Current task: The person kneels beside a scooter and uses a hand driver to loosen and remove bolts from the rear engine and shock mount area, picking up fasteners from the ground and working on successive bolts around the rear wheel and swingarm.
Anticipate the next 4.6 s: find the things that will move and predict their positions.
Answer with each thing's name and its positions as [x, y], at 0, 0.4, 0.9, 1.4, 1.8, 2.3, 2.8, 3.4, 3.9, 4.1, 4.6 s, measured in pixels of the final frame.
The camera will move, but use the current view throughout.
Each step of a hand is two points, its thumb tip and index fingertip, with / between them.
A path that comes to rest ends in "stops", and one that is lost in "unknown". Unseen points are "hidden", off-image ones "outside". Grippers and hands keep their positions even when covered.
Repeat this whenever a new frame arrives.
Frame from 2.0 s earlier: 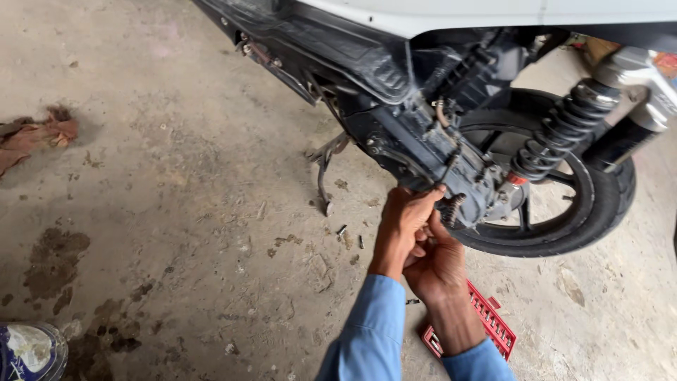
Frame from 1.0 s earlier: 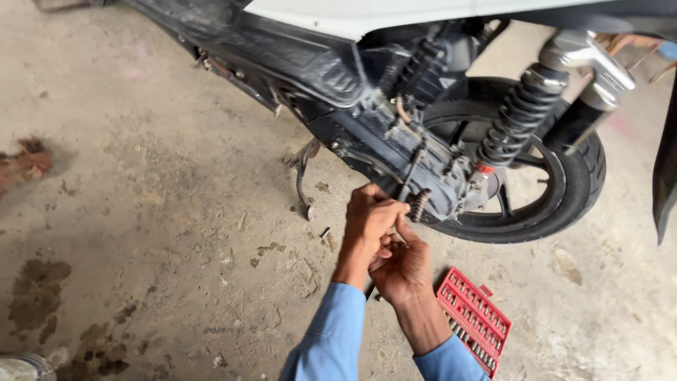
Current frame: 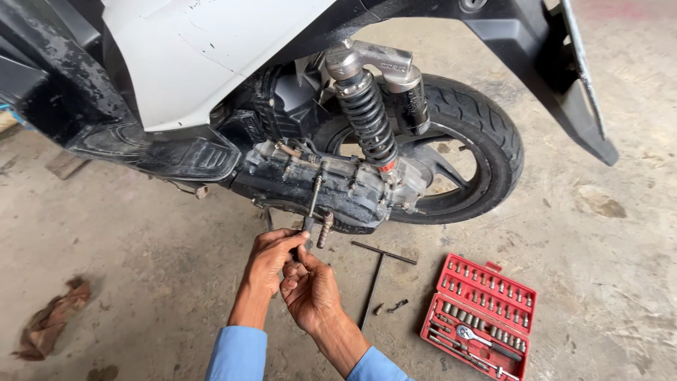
left hand: [306, 233]/[305, 238] [293, 230]/[295, 253] [297, 239]/[285, 242] [293, 228]/[293, 247] [296, 237]/[294, 241] [299, 227]/[295, 241] [301, 232]/[297, 241] [307, 233]/[293, 239] [300, 223]/[308, 241] [297, 225]/[310, 238] [306, 227]/[305, 238]
right hand: [307, 247]/[298, 253] [306, 250]/[290, 260] [300, 251]/[286, 258] [298, 256]/[279, 259] [302, 255]/[286, 260] [300, 250]/[282, 263] [304, 253]/[291, 261] [287, 261]/[293, 263] [304, 248]/[292, 255] [304, 249]/[287, 251] [306, 245]/[292, 257]

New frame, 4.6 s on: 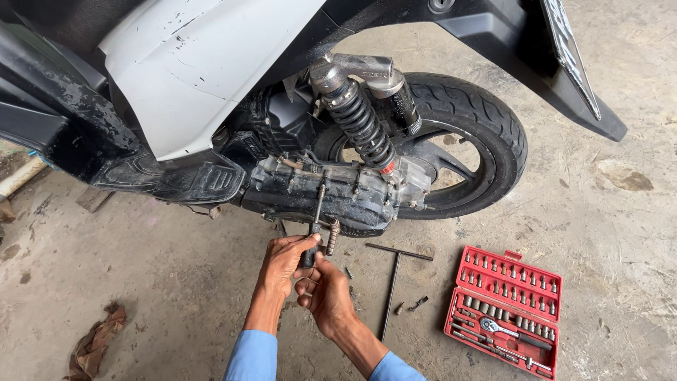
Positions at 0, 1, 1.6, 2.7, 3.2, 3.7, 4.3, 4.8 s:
black-handled hand driver: [314, 228] [312, 228] [312, 225] [312, 224] [300, 234] [297, 299] [319, 306] [344, 301]
left hand: [317, 235]/[317, 246] [315, 230]/[320, 241] [316, 235]/[310, 253] [314, 235]/[304, 244] [302, 240]/[304, 256] [309, 290]/[310, 298] [328, 302]/[328, 312] [355, 303]/[349, 315]
right hand: [319, 253]/[306, 266] [316, 250]/[300, 263] [306, 256]/[299, 267] [300, 254]/[296, 262] [291, 267]/[296, 282] [290, 317]/[296, 332] [333, 277]/[343, 272] [327, 267]/[327, 272]

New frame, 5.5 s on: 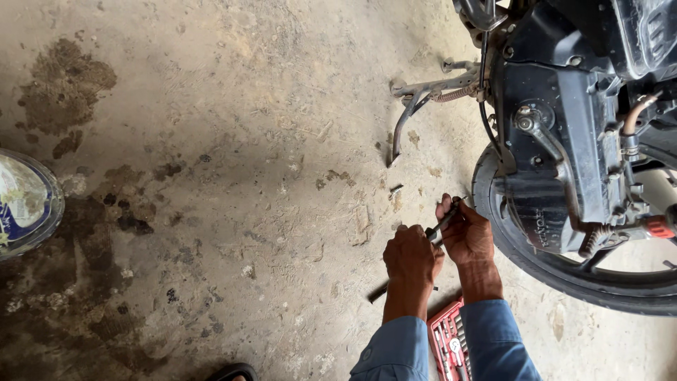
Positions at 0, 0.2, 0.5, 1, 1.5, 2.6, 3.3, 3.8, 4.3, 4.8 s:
black-handled hand driver: [437, 229] [439, 225] [435, 223] [436, 216] [450, 202] [463, 194] [476, 187] stops
small steel bolt: [458, 201] [466, 198] [462, 196] [472, 190] [486, 176] [495, 172] [503, 164] stops
left hand: [434, 238]/[419, 235] [436, 230]/[423, 228] [436, 226]/[424, 226] [433, 212]/[431, 221] [446, 206]/[438, 204] [436, 160]/[461, 152] [478, 186]/[468, 181] [482, 182]/[462, 177] [482, 184]/[457, 186] [488, 186]/[456, 178]
right hand: [460, 183]/[451, 180] [470, 181]/[462, 177] [467, 179]/[461, 177] [472, 174]/[461, 175] [483, 163]/[470, 156] [494, 177]/[478, 167] [493, 186]/[471, 182] [483, 162]/[470, 163] [493, 168]/[465, 169] [477, 171]/[469, 171]

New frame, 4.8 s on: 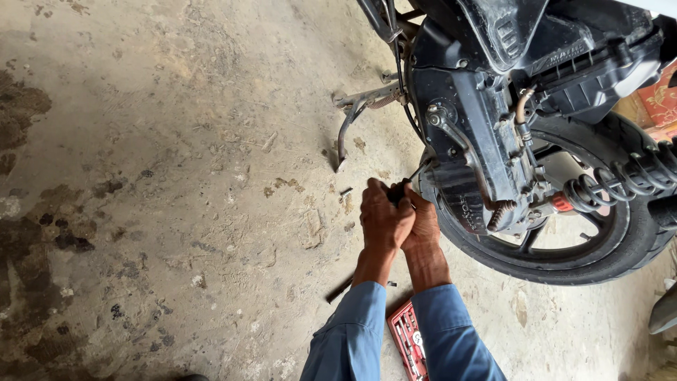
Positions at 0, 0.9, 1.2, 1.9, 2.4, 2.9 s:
left hand: [411, 179]/[384, 174] [414, 183]/[388, 175] [395, 162]/[385, 200] [413, 182]/[385, 178] [399, 171]/[384, 204] [406, 179]/[384, 176]

